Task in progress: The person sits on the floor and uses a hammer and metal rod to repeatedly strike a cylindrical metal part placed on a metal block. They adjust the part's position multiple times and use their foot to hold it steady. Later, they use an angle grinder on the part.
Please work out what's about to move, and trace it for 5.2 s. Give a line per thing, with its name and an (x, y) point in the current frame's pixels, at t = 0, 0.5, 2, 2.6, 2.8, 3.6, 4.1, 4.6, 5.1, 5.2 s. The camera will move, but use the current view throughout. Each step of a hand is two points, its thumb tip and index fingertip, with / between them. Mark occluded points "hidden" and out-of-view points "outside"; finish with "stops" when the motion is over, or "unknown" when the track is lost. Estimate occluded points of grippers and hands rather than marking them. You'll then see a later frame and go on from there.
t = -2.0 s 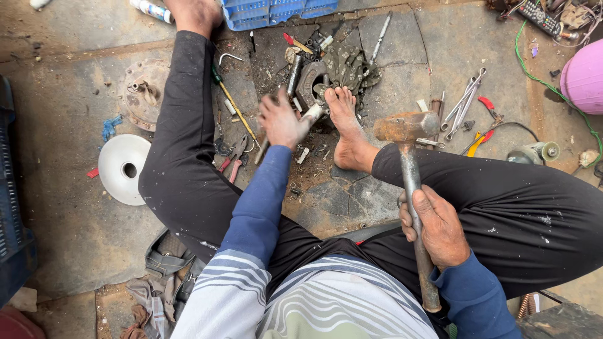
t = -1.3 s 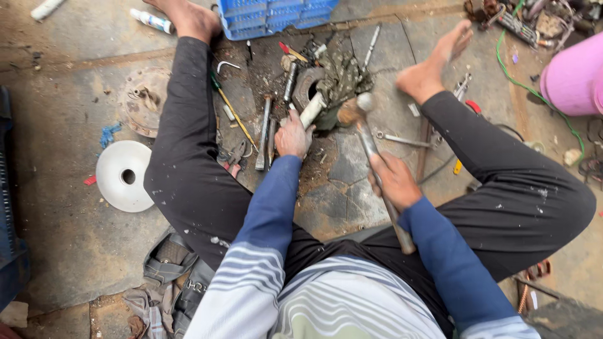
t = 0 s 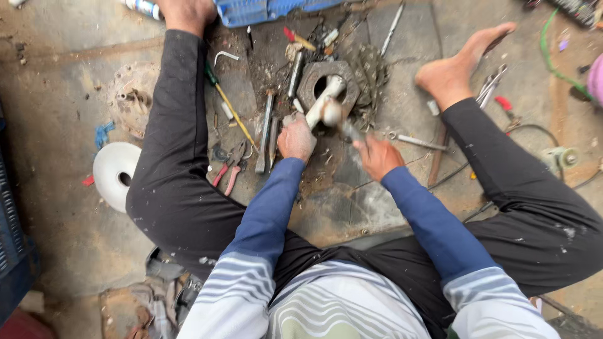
metal-handled hammer: (352, 135) (371, 135) (438, 106) (446, 114) (523, 141) (343, 152) (433, 155) (521, 150) (366, 148) (373, 148)
white metal cylinder part: (320, 104) (321, 108) (322, 111) (318, 107) (317, 111) (319, 111) (316, 112) (313, 116) (311, 111) (310, 119)
left hand: (305, 135)/(300, 123) (304, 137)/(300, 127) (301, 132)/(300, 128) (301, 133)/(298, 127) (298, 132)/(296, 127) (297, 129)/(296, 125) (297, 133)/(294, 128) (295, 135)/(289, 129) stops
right hand: (356, 145)/(366, 152) (377, 151)/(372, 137) (446, 131)/(420, 148) (466, 140)/(444, 152) (434, 108)/(413, 120) (350, 151)/(353, 156) (378, 129)/(377, 131) (435, 155)/(415, 149) (375, 153)/(368, 168) (374, 139)/(369, 158)

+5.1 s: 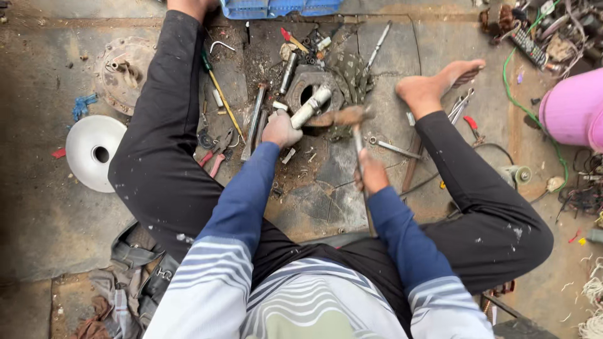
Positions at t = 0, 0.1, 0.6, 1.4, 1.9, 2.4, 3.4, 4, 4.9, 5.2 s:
metal-handled hammer: (359, 146) (366, 145) (358, 150) (368, 160) (356, 153) (360, 169) (352, 180) stops
white metal cylinder part: (308, 108) (307, 115) (312, 135) (312, 135) (300, 124) (293, 119) (280, 81) (269, 59) (274, 38) (336, 17)
large hexagonal metal block: (314, 96) (314, 96) (314, 96) (314, 96) (314, 96) (314, 96) (303, 105) (298, 88) (274, 91) (274, 91)
camouflage rag: (351, 83) (351, 83) (351, 83) (351, 83) (351, 83) (351, 83) (351, 83) (351, 83) (325, 116) (328, 125)
left hand: (296, 134)/(283, 120) (302, 136)/(283, 121) (363, 211)/(347, 200) (381, 213)/(369, 204) (297, 154)/(280, 142) (293, 147)/(280, 133) (289, 116)/(280, 109) (275, 95)/(269, 90) (282, 105)/(274, 75) (346, 145)/(330, 92)
right hand: (366, 154)/(357, 168) (366, 141)/(360, 159) (346, 137)/(351, 152) (384, 97)/(390, 94) (342, 129)/(353, 104) (365, 148)/(378, 143) (311, 102)/(311, 78) (307, 86)/(326, 65) (317, 122)/(321, 118) (318, 115)/(325, 119)

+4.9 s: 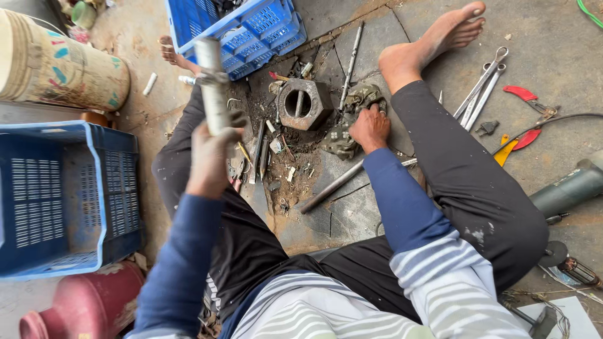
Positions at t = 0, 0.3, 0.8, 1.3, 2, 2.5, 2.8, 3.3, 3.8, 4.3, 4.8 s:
white metal cylinder part: (214, 89) (91, 108) (154, 118) (189, 123) (292, 137) (276, 159) (258, 155) (257, 155) (250, 164) stops
large hexagonal metal block: (303, 104) (303, 104) (303, 104) (303, 104) (340, 110) (345, 107) stops
camouflage rag: (356, 118) (359, 127) (363, 128) (366, 135) (398, 118) stops
small rusty metal strip: hidden hidden hidden hidden (320, 151) (320, 151) (320, 151) (320, 151) (324, 151) (328, 151) (327, 164)
left hand: (239, 133)/(235, 111) (153, 168)/(139, 138) (240, 205)/(227, 181) (191, 172)/(169, 142) (299, 163)/(287, 157) (286, 181)/(273, 178) (268, 175)/(251, 169) (265, 174)/(250, 167) (262, 182)/(246, 180) stops
right hand: (356, 124)/(363, 119) (350, 118)/(364, 119) (361, 120)/(363, 115) (353, 133)/(359, 123) (351, 131)/(348, 120) (340, 141)/(351, 121) (344, 140)/(355, 121) (347, 140)/(356, 120) (327, 158)/(336, 156) (332, 156)/(335, 147) (342, 167)/(336, 161)

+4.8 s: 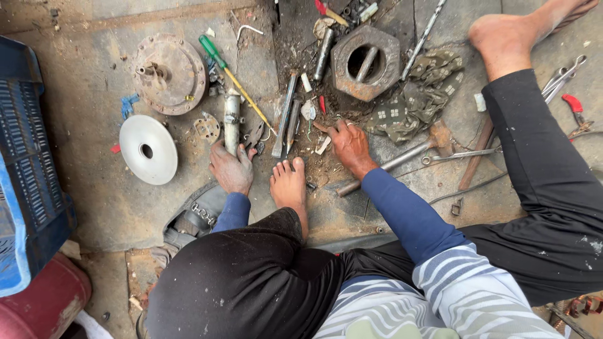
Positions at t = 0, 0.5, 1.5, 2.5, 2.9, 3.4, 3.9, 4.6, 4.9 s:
metal-handled hammer: (403, 159) (403, 159) (403, 159) (403, 159) (403, 159) (407, 172) (412, 164) (416, 159) (425, 146)
white metal cylinder part: (232, 122) (231, 118) (232, 119) (235, 121) (285, 112) (346, 94) (349, 94) (356, 95) (356, 93)
large hexagonal metal block: (366, 63) (366, 63) (368, 60) (360, 84) (361, 89) (361, 96) stops
small rusty metal strip: (322, 127) (328, 134) (332, 107) hidden hidden hidden hidden hidden hidden
left hand: (241, 144)/(222, 140) (242, 144)/(222, 140) (242, 145)/(225, 141) (245, 141)/(226, 138) (285, 135)/(272, 126) (337, 119)/(323, 107) (338, 129)/(320, 116) (342, 128)/(323, 109) (344, 125)/(322, 110)
right hand: (338, 131)/(331, 124) (343, 137)/(331, 130) (352, 104)/(357, 76) (343, 120)/(349, 90) (348, 140)/(351, 105) (376, 180)/(383, 156) (399, 161)/(403, 169) (395, 170)/(405, 170) (429, 164)/(408, 161)

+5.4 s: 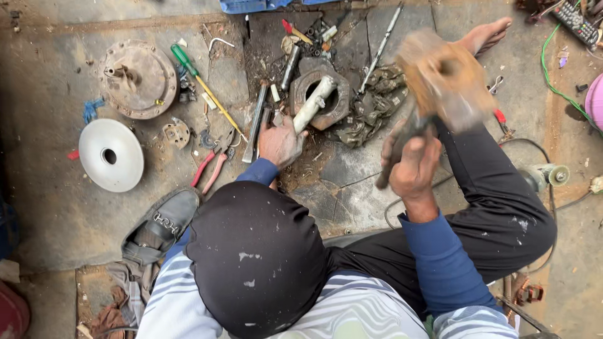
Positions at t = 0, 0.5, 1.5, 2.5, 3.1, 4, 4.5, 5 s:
metal-handled hammer: (417, 122) (434, 104) (362, 137) (537, 135) (527, 107) (336, 129) (410, 138) (389, 122)
white metal cylinder part: (313, 105) (312, 107) (312, 122) (314, 107) (317, 102) (303, 100) (317, 106) (309, 109)
right hand: (415, 151)/(395, 135) (434, 134)/(414, 143) (361, 130)/(363, 136) (462, 123)/(428, 126) (476, 152)/(447, 133) (341, 130)/(350, 131) (398, 134)/(402, 136) (393, 137)/(384, 154)

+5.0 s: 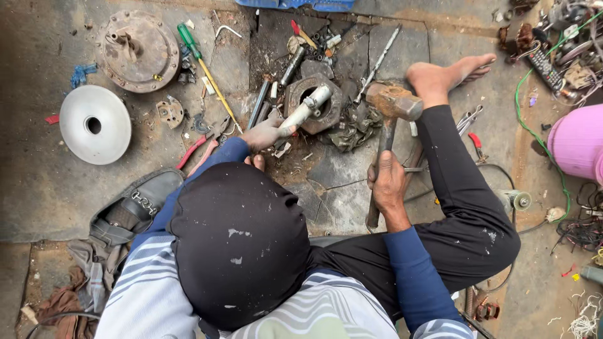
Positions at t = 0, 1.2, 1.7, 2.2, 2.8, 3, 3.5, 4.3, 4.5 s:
metal-handled hammer: (387, 137) (356, 124) (349, 149) (337, 143) (399, 157) (328, 153) (336, 142) (360, 158) (356, 156)
white metal cylinder part: (304, 111) (308, 115) (308, 112) (308, 113) (308, 112) (304, 111) (307, 112) (319, 102) (314, 107)
left hand: (295, 127)/(288, 125) (279, 126)/(275, 118) (279, 127)/(276, 116) (276, 126)/(274, 116) (274, 132)/(272, 118) (275, 126)/(272, 111) (275, 131)/(274, 119) (305, 142)/(304, 138) (303, 146)/(300, 146)
right hand: (387, 152)/(373, 166) (364, 149)/(360, 154) (350, 149)/(353, 156) (344, 156)/(352, 157) (357, 146)/(356, 151) (335, 157)/(332, 167) (340, 152)/(343, 153) (350, 154)/(349, 166) (341, 158)/(343, 168)

